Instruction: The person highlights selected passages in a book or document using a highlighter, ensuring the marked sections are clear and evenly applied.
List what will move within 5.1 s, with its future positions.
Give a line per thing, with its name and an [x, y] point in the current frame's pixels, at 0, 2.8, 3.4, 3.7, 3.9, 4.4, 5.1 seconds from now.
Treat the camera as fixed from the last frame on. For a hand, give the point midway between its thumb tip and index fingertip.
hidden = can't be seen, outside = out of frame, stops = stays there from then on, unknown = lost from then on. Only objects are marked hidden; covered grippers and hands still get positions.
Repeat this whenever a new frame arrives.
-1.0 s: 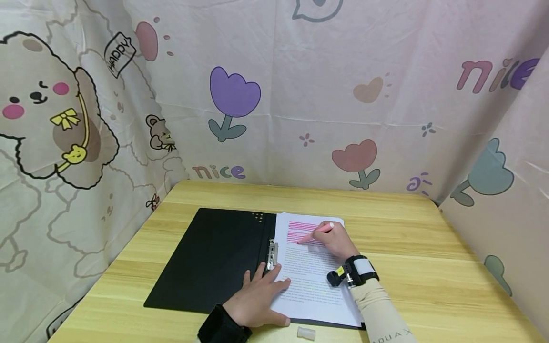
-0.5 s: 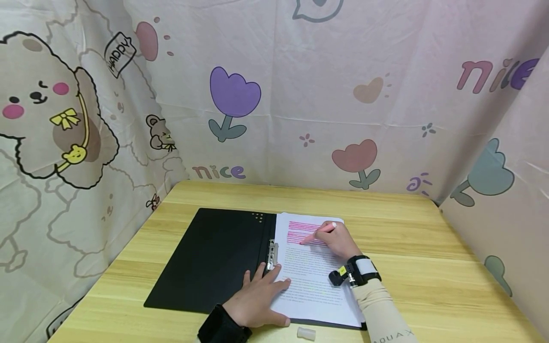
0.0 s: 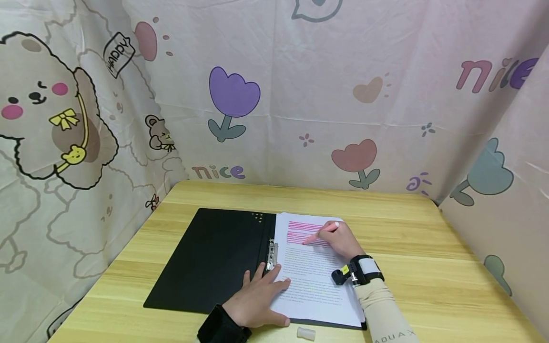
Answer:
pink highlighter: [321, 233] [339, 235] [343, 236] [346, 237] [350, 236] [328, 229] [307, 234]
right hand: [317, 241] [336, 242] [342, 243] [345, 243] [348, 242] [324, 236] [301, 238]

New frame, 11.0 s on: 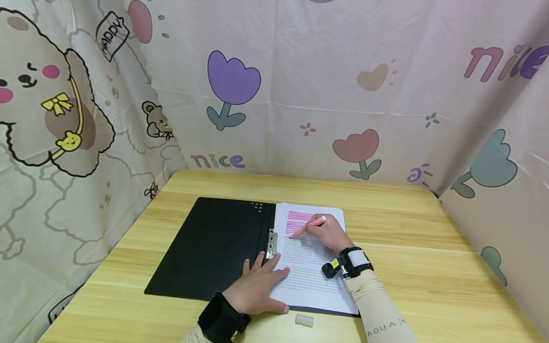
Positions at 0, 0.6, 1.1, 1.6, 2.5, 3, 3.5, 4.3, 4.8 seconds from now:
pink highlighter: [308, 228] [310, 227] [312, 227] [312, 227] [316, 227] [317, 227] [319, 227] [323, 228] [326, 228]
right hand: [302, 236] [307, 234] [309, 233] [309, 234] [313, 233] [313, 233] [316, 232] [321, 233] [322, 234]

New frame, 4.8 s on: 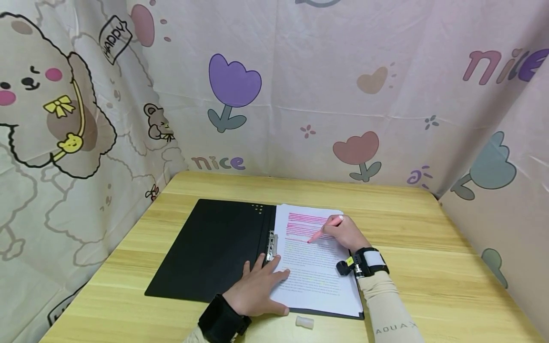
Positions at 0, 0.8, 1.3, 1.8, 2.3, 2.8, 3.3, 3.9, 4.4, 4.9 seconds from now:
pink highlighter: [326, 230] [329, 231] [331, 231] [334, 231] [337, 231] [339, 231] [341, 232] [343, 232] [351, 227] [354, 221]
right hand: [322, 236] [325, 234] [329, 237] [331, 236] [333, 238] [332, 237] [335, 236] [339, 238] [348, 232] [351, 224]

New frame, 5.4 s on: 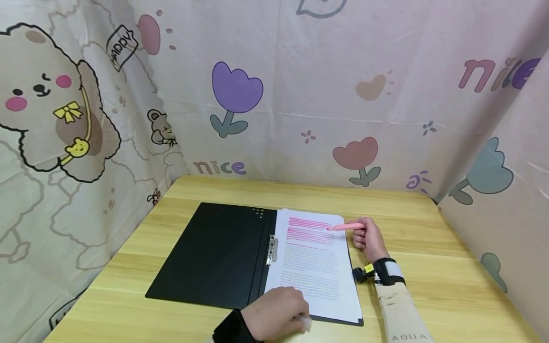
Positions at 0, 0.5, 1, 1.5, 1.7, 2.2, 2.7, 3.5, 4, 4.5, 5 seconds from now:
pink highlighter: [347, 227] [316, 245] [312, 245] [308, 248] [307, 248] [307, 249] [301, 251] [297, 248] [317, 251] [371, 245] [370, 240]
translucent highlighter cap: [303, 322] [274, 252] [280, 252] [283, 254] [282, 252] [282, 249] [278, 249] [273, 245] [300, 242] [372, 231] [371, 230]
left hand: [303, 325] [277, 255] [279, 253] [281, 254] [279, 253] [277, 250] [274, 250] [269, 247] [263, 246] [178, 259] [171, 270]
right hand: [349, 223] [324, 243] [322, 246] [314, 247] [313, 247] [319, 251] [314, 257] [307, 257] [319, 262] [363, 257] [349, 247]

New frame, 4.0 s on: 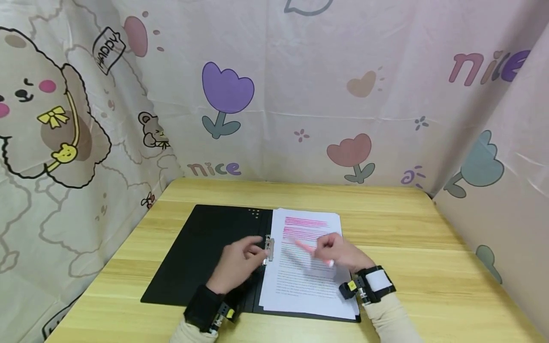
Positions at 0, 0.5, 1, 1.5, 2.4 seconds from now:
pink highlighter: [311, 251] [366, 242] [365, 237] [364, 233] [364, 233]
translucent highlighter cap: [295, 241] [367, 228] stops
left hand: [257, 247] [172, 263] [165, 274] [160, 242] unknown
right hand: [314, 261] [359, 254] [345, 245] [334, 252] unknown

